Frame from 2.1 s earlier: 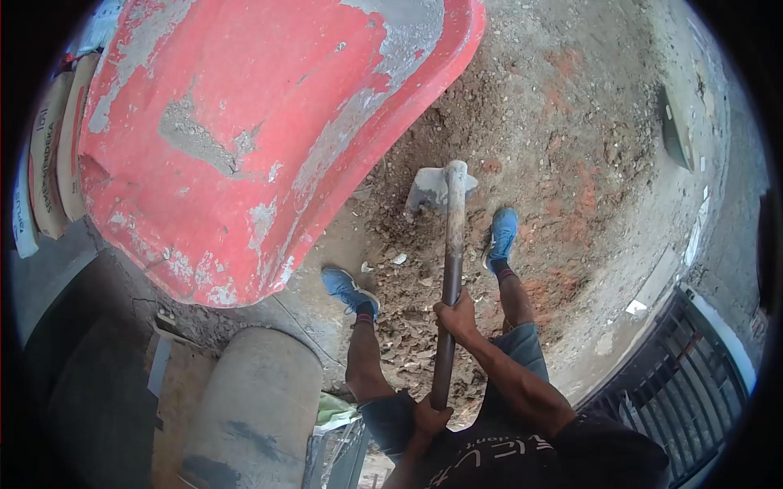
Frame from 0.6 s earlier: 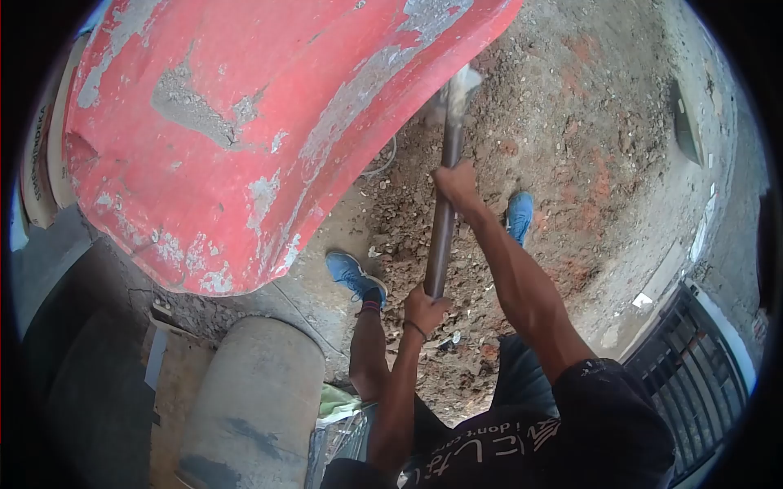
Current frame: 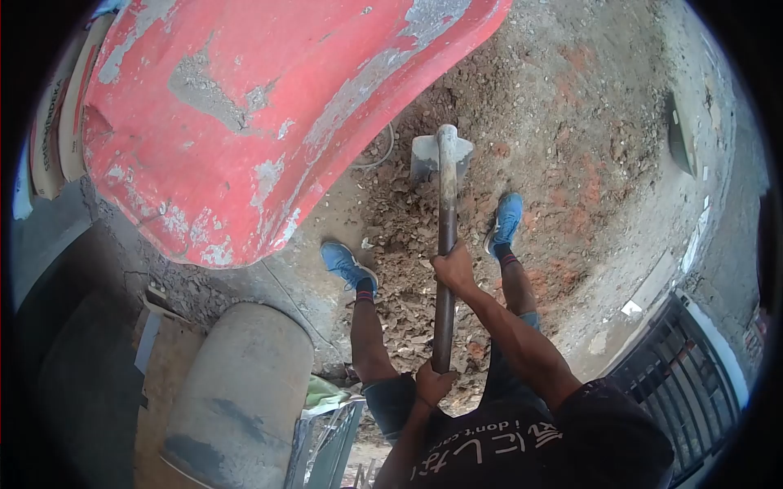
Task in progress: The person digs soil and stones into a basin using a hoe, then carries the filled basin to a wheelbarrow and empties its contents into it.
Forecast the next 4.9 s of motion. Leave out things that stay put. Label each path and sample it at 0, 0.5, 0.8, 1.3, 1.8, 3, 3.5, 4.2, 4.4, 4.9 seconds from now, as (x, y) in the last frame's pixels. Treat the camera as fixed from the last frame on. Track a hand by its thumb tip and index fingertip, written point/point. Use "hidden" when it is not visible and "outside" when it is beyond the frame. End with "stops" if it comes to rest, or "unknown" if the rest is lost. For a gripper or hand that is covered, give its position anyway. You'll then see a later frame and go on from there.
hoe with a brown handle: (448, 225) (551, 151) (528, 118) (467, 275) (533, 122) (479, 209) (469, 236) (470, 304) (499, 189) (427, 258)
left hand: (452, 369)/(443, 363) (545, 294)/(529, 285) (519, 233)/(507, 226) (464, 394)/(455, 390) (514, 248)/(500, 238) (483, 342)/(470, 335) (476, 347)/(466, 345) (434, 417)/(425, 403) (434, 307)/(425, 290) (408, 376)/(397, 365)
right hand: (438, 255)/(450, 247) (539, 170)/(541, 165) (518, 125)/(519, 131) (455, 296)/(467, 289) (520, 138)/(522, 142) (472, 232)/(481, 226) (460, 249)/(464, 253) (449, 328)/(458, 318) (475, 196)/(481, 194) (413, 277)/(416, 279)

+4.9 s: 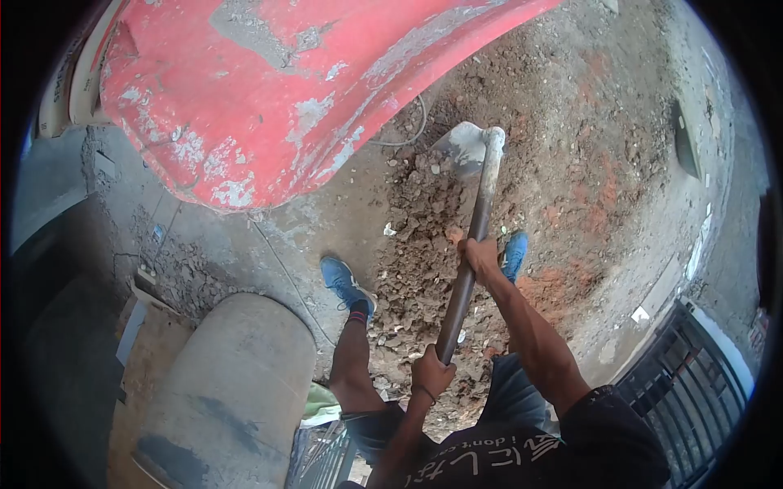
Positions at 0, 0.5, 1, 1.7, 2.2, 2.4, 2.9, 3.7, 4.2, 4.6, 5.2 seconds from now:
hoe with a brown handle: (480, 224) (573, 170) (432, 266) (532, 124) (483, 281) (486, 269) (497, 282) (478, 391) (451, 278) (466, 368) (420, 308)
left hand: (453, 366)/(438, 354) (487, 325)/(475, 303) (453, 395)/(444, 392) (520, 255)/(510, 251) (485, 391)/(474, 384) (500, 380)/(494, 380) (518, 378)/(513, 378) (469, 478)/(460, 464) (452, 372)/(445, 364) (460, 454)/(450, 445) (410, 397)/(402, 388)
right hand: (463, 246)/(465, 249) (543, 189)/(551, 184) (424, 292)/(435, 285) (518, 139)/(519, 145) (475, 286)/(479, 289) (478, 284)/(479, 287) (487, 285)/(489, 288) (466, 411)/(471, 402) (449, 282)/(454, 280) (456, 383)/(460, 379) (415, 309)/(419, 308)

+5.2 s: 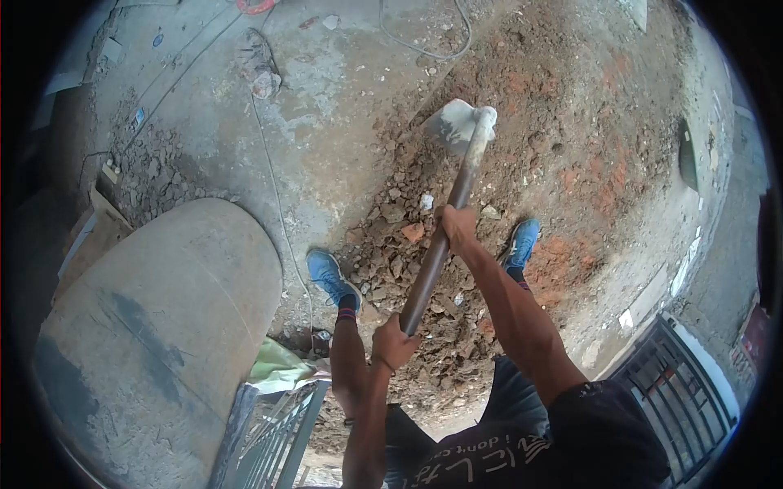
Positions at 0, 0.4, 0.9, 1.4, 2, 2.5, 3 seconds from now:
hoe with a brown handle: (456, 204) (517, 293) (413, 223) (467, 327) (377, 261) (457, 365) (495, 205)
left hand: (425, 336)/(413, 323) (490, 437)/(473, 416) (390, 364)/(382, 351) (456, 458)/(443, 440) (364, 394)/(359, 380) (465, 479)/(453, 467) (487, 333)/(479, 325)
right hand: (445, 211)/(447, 214) (500, 319)/(507, 307) (406, 230)/(414, 228) (452, 353)/(461, 339) (366, 270)/(387, 260) (446, 380)/(456, 368) (484, 210)/(487, 211)

